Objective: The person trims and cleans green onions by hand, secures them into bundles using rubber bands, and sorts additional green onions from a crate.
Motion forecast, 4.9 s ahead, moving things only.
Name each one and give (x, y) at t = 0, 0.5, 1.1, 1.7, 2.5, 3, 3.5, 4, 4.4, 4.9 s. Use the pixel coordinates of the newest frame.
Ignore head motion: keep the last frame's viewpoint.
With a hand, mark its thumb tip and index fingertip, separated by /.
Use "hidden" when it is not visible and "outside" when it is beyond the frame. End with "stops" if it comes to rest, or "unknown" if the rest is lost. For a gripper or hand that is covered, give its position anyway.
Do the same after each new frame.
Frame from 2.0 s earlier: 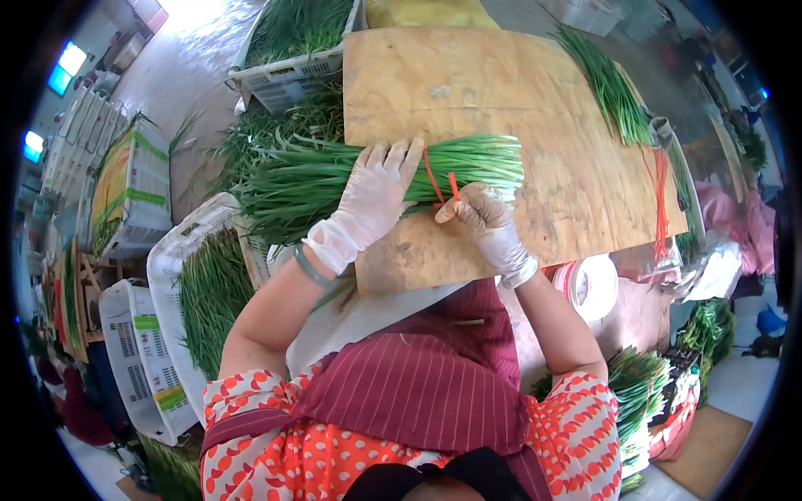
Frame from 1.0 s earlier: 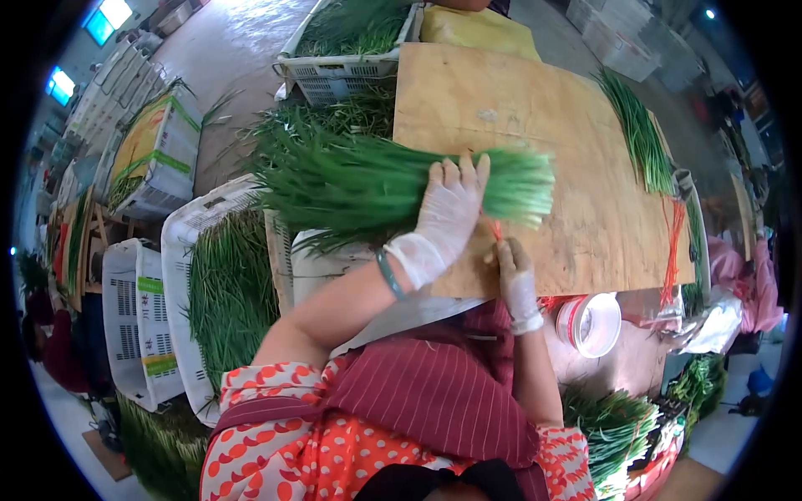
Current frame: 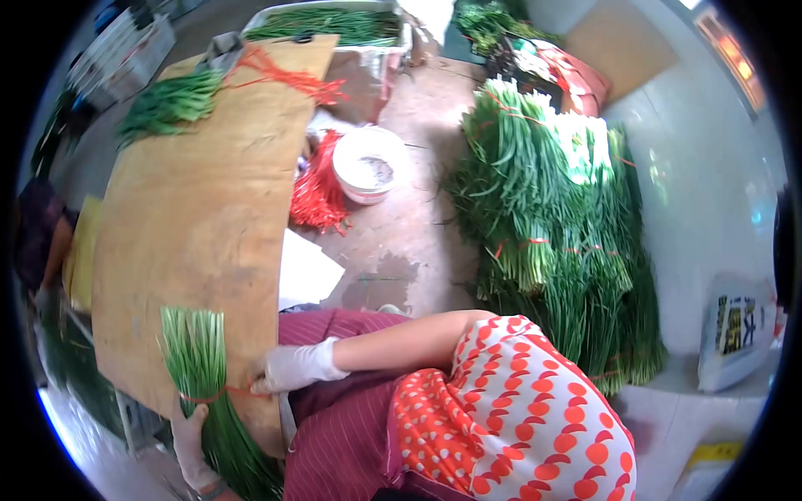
tied green onion bundle: (211, 407) (228, 286) (581, 190) (579, 274) hidden hidden hidden hidden hidden hidden
red tie band: (219, 395) (251, 247) (637, 217) hidden hidden hidden hidden hidden hidden hidden
red tie band: hidden hidden hidden hidden hidden (231, 172) (218, 214) (221, 231) stops
left hand: (206, 410)/(186, 380) (227, 285)/(202, 250) (213, 265)/(209, 228) (166, 312)/(160, 291) (208, 446)/(195, 435) (214, 457)/(195, 446) (294, 479)/(270, 482) outside outside outside
right hand: (254, 392)/(259, 388) (243, 313)/(242, 262) (627, 199)/(614, 193) (628, 276)/(627, 272) (317, 108)/(329, 108) (219, 236)/(237, 249) (187, 340)/(183, 334) outside outside/(331, 500) outside

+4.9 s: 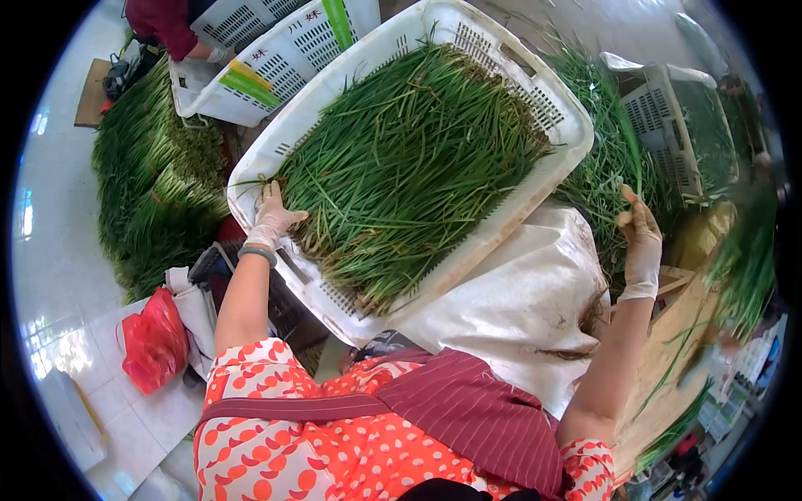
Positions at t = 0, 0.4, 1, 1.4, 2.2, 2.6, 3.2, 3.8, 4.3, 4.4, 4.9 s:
loose bunch of green onions: hidden hidden (350, 188) (343, 191) (400, 178) (401, 183) (392, 177) (415, 230) (674, 290) (720, 315) (721, 376)
left hand: (305, 212)/(275, 180) (309, 209)/(278, 175) (338, 240)/(302, 202) (323, 221)/(322, 203) (393, 260)/(374, 229) (381, 268)/(389, 233) (369, 229)/(354, 195) (373, 234)/(357, 206) (361, 245)/(335, 206) (345, 236)/(323, 203) (621, 341)/(632, 294)
right hand: (632, 207)/(624, 195) (541, 190)/(545, 172) (496, 210)/(492, 194) (464, 218)/(466, 185) (374, 236)/(365, 237) (375, 238)/(376, 239) (372, 239)/(376, 244) (418, 313)/(422, 312) (603, 427)/(596, 409) (640, 451)/(638, 421) (688, 424)/(691, 398)

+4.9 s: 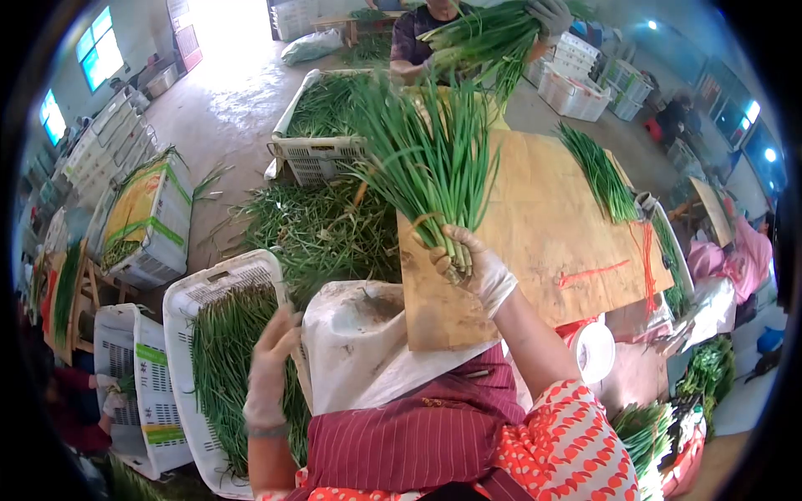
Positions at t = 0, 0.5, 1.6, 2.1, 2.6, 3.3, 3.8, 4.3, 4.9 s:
loose bunch of green onions: (432, 169) (446, 218) (439, 85) (501, 120) (495, 125) (391, 161) (235, 212) (193, 243) (159, 260)
left hand: (295, 333)/(287, 308) (411, 237)/(408, 237) (469, 158)/(439, 124) (527, 176)/(506, 129) (526, 114)/(519, 101) (385, 86)/(399, 81) (143, 156)/(157, 139) (102, 218)/(109, 207) (89, 267)/(92, 255)
right hand: (453, 224)/(428, 223) (506, 262)/(505, 264) (435, 187)/(456, 126) (467, 187)/(471, 151) (472, 180)/(506, 126) (423, 265)/(435, 180) (406, 276)/(401, 259) (306, 192)/(301, 186) (258, 59)/(253, 45)

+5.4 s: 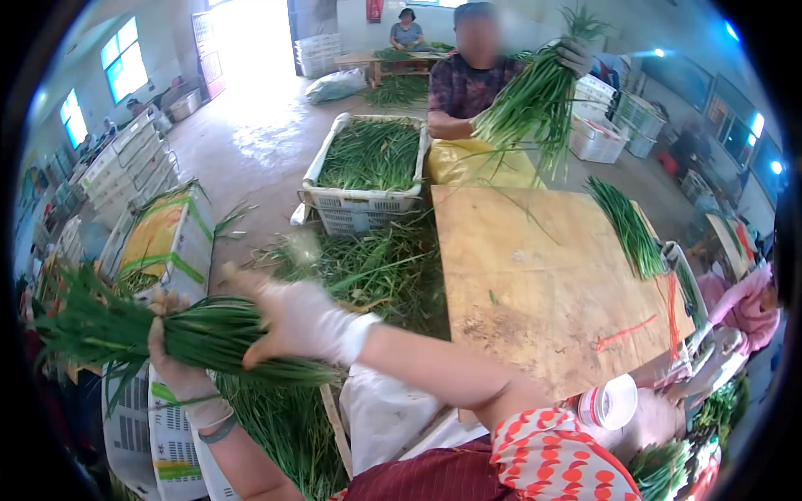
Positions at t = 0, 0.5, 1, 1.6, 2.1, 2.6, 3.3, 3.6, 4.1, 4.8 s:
loose bunch of green onions: (194, 332) (191, 310) (234, 336) (249, 345) (255, 345) (246, 348) (236, 353) (234, 366) (223, 376) (229, 373)
left hand: (154, 324)/(158, 305) (206, 284)/(201, 268) (146, 365)/(135, 328) (183, 368)/(171, 343) (177, 378)/(164, 361) (172, 378)/(158, 358) (160, 394)/(153, 368) (167, 396)/(152, 380) (153, 416)/(147, 394) (159, 409)/(152, 391)
right hand: (259, 363)/(245, 266) (253, 333)/(233, 273) (376, 292)/(368, 288) (319, 279)/(319, 289) (342, 328)/(326, 302) (330, 352)/(318, 331) (352, 297)/(344, 275) (310, 345)/(302, 338) (396, 282)/(381, 278) (409, 241)/(400, 243)

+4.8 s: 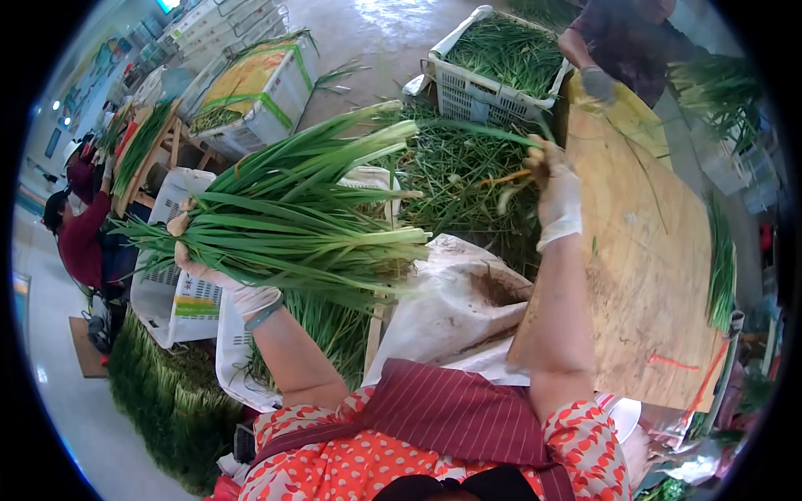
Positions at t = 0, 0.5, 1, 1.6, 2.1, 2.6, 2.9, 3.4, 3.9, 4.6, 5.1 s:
loose bunch of green onions: (286, 215) (298, 215) (299, 218) (294, 209) (283, 215) (317, 236) (325, 239) (316, 234) (299, 241) (287, 246) (295, 246)
left hand: (182, 243)/(182, 221) (197, 233)/(202, 205) (197, 235)/(196, 220) (193, 237)/(193, 213) (185, 245)/(186, 222) (225, 244)/(229, 221) (238, 239)/(242, 217) (223, 245)/(223, 228) (204, 261)/(204, 242) (207, 262)/(203, 241) (215, 246)/(207, 225)
right hand: (550, 142)/(536, 139) (399, 167)/(386, 148) (510, 158)/(498, 167) (413, 203)/(386, 196) (592, 194)/(579, 189) (562, 208)/(547, 214) (559, 131)/(550, 123) (459, 180)/(463, 171) (405, 199)/(394, 189) (360, 178)/(339, 153) (397, 123)/(387, 120)

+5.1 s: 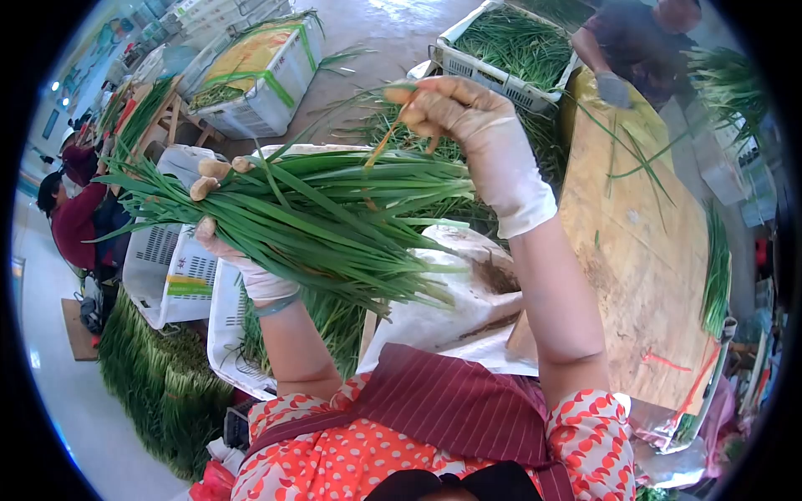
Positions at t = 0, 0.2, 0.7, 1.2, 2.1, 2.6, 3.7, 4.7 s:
left hand: (216, 217)/(208, 195) (215, 222)/(208, 204) (196, 239)/(191, 220) (200, 236)/(194, 216) (202, 250)/(192, 228) (201, 250)/(188, 231) (224, 233)/(217, 209) (205, 232)/(197, 209)
right hand: (422, 95)/(409, 92) (507, 58)/(487, 47) (565, 90)/(563, 80) (427, 139)/(422, 145) (465, 132)/(449, 140) (447, 168)/(425, 170) (449, 145)/(440, 154) (414, 152)/(395, 138)

